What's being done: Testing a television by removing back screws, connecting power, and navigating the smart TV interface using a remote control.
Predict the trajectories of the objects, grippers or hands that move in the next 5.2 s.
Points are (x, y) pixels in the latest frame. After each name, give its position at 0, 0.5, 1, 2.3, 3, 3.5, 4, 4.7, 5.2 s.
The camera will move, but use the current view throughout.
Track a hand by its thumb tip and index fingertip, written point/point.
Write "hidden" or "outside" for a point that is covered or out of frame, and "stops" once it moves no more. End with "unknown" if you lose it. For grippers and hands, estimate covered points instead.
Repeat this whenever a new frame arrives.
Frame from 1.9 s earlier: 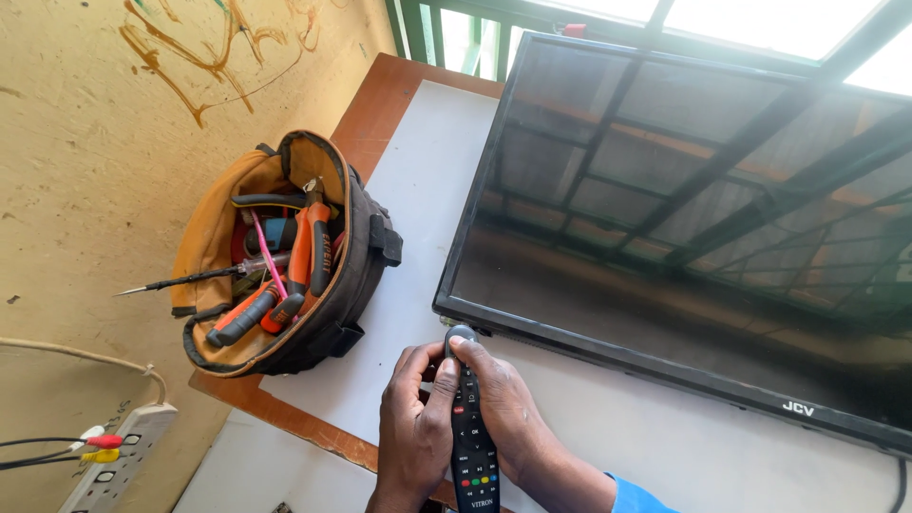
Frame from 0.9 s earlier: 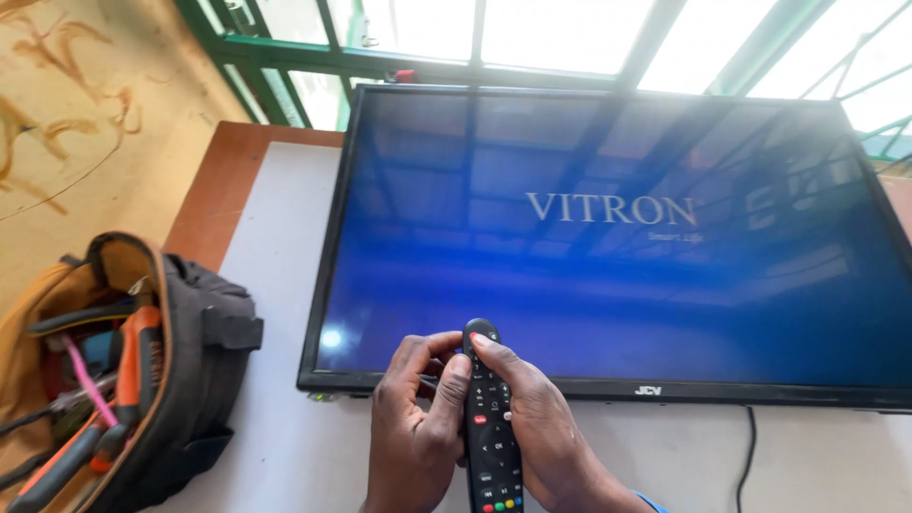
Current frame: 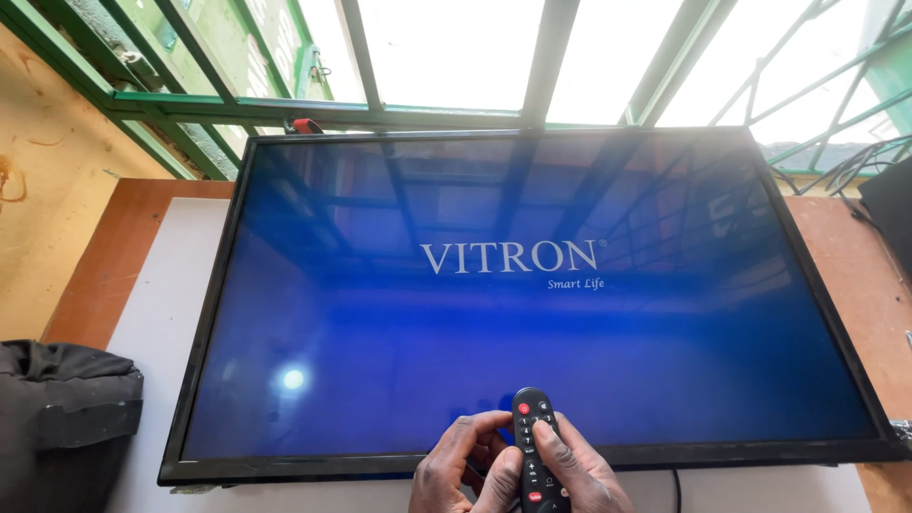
black Vitron remote control: (539, 470) (695, 314) (824, 252) hidden hidden (648, 297) (365, 374) (312, 401) (293, 397)
black JCV flat-screen television: (513, 279) (513, 279) (521, 286) (503, 49) (507, 44) (511, 33) (493, 69) stops
left hand: (518, 449)/(520, 420) (390, 239)/(387, 224) (236, 206)/(234, 212) outside/(65, 33) outside/(69, 17) (198, 185)/(173, 173) (332, 322)/(349, 314) (281, 348)/(298, 335) (267, 355)/(284, 335)
right hand: (543, 421)/(511, 401) (641, 299)/(643, 288) (797, 208)/(804, 244) unknown

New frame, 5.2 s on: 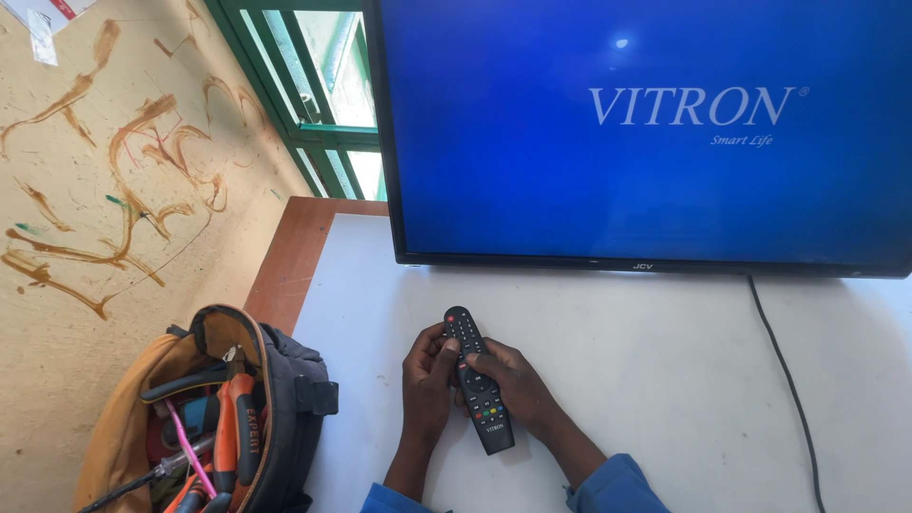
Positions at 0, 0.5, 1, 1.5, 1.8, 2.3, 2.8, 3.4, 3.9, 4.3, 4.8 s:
left hand: (452, 341)/(458, 328) (447, 337)/(455, 327) (445, 327)/(465, 329) (440, 329)/(452, 345) (438, 329)/(450, 345) (439, 329)/(452, 340) (441, 329)/(453, 336) (441, 329)/(454, 331) stops
right hand: (469, 354)/(463, 366) (464, 352)/(452, 353) (459, 361)/(449, 369) (465, 374)/(451, 366) (466, 371)/(455, 369) (466, 367)/(456, 367) (463, 363)/(454, 363) (465, 367)/(454, 362) stops

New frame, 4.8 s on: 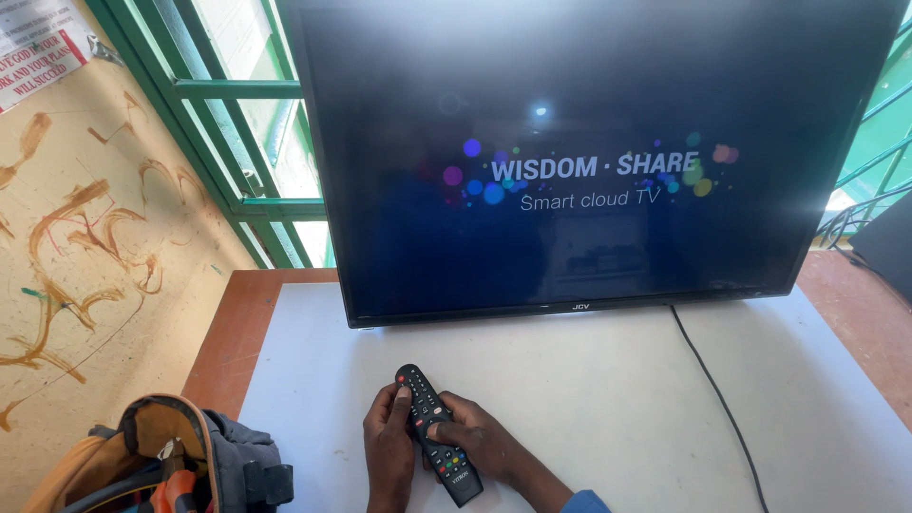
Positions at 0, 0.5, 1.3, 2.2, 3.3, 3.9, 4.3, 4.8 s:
black Vitron remote control: (439, 435) (440, 434) (442, 434) (443, 433) (426, 402) (424, 409) stops
left hand: (403, 391)/(418, 387) (404, 390)/(419, 389) (410, 398)/(421, 388) (407, 397)/(422, 387) (396, 386)/(408, 366) (405, 393)/(412, 360) stops
right hand: (430, 429)/(425, 425) (430, 429)/(428, 425) (437, 422)/(426, 423) (442, 419)/(423, 423) (398, 384)/(401, 404) (407, 403)/(399, 407) stops

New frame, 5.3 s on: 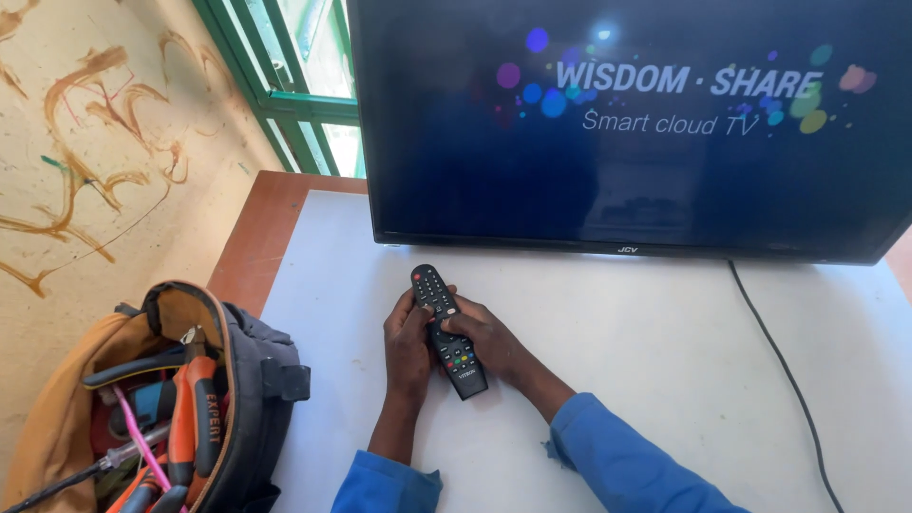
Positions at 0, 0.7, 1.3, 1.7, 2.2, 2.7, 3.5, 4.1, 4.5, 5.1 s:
left hand: (434, 309)/(442, 279) (434, 309)/(442, 277) (429, 309)/(440, 282) (425, 309)/(438, 284) (427, 307)/(439, 282) (421, 306)/(426, 281) stops
right hand: (432, 335)/(416, 330) (434, 324)/(425, 327) (442, 320)/(430, 320) (435, 322)/(418, 304) (436, 325)/(423, 311) stops

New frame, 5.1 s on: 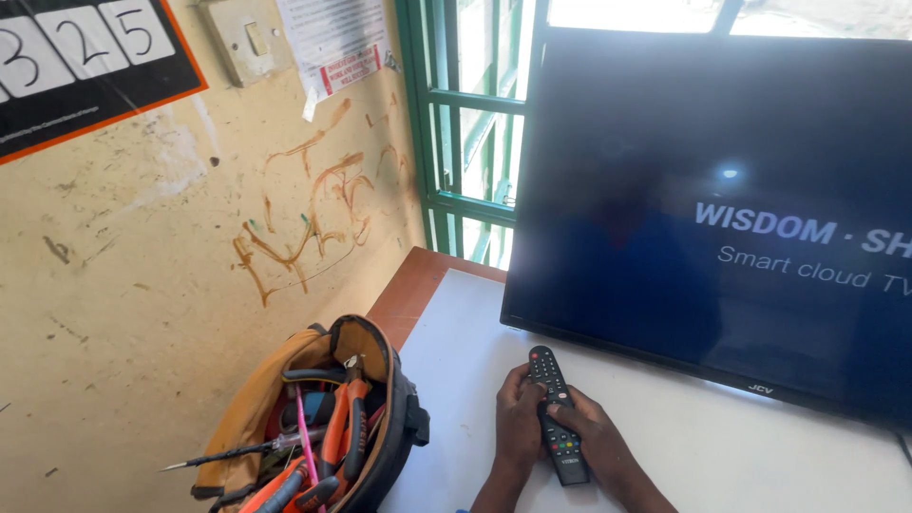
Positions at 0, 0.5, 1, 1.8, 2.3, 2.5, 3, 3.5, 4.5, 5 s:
black Vitron remote control: (557, 415) (539, 409) (535, 407) (539, 409) stops
left hand: (539, 385)/(545, 368) (522, 381)/(526, 359) stops
right hand: (550, 406)/(535, 392) (531, 396)/(517, 386) (533, 397)/(517, 396) (535, 401)/(516, 389) (535, 401)/(517, 385) (536, 404)/(517, 390) (535, 405)/(517, 394) (535, 402)/(517, 393) (539, 405)/(524, 399) (549, 404)/(528, 401)

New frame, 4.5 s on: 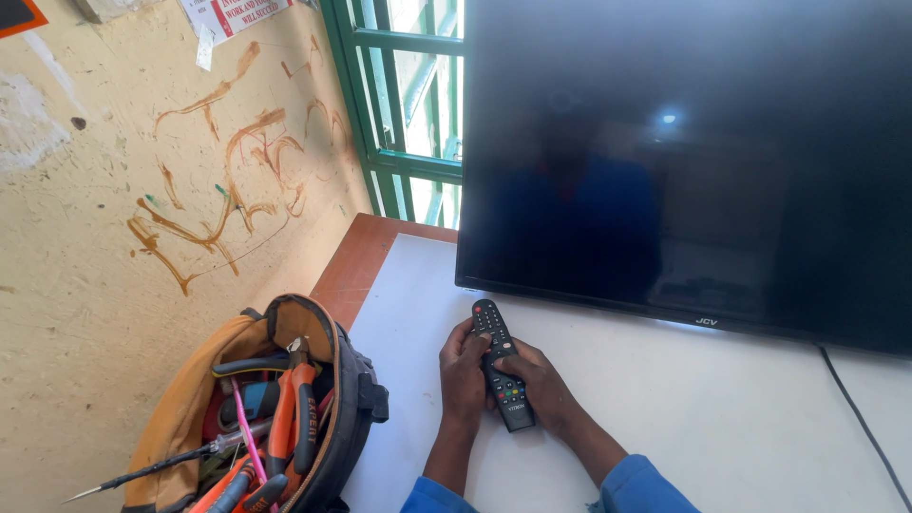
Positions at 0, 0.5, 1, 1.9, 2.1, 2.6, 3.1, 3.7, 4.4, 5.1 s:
black Vitron remote control: (502, 365) (502, 365) (505, 363) (504, 359) (504, 358) (510, 359) (512, 357) (521, 359) (506, 366) (508, 368)
left hand: (484, 333)/(484, 315) (480, 334)/(483, 316) (482, 338)/(490, 315) (481, 335)/(487, 308) (480, 336)/(486, 307) (487, 336)/(492, 308) (496, 347)/(505, 311) (507, 348)/(515, 310) (483, 341)/(495, 320) (490, 336)/(499, 322)
right hand: (497, 360)/(483, 356) (508, 357)/(487, 358) (521, 346)/(489, 360) (518, 362)/(487, 357) (521, 360)/(487, 346) (521, 357)/(491, 356) (526, 356)/(494, 352) (521, 343)/(500, 363) (501, 339)/(490, 356) (499, 338)/(493, 359)

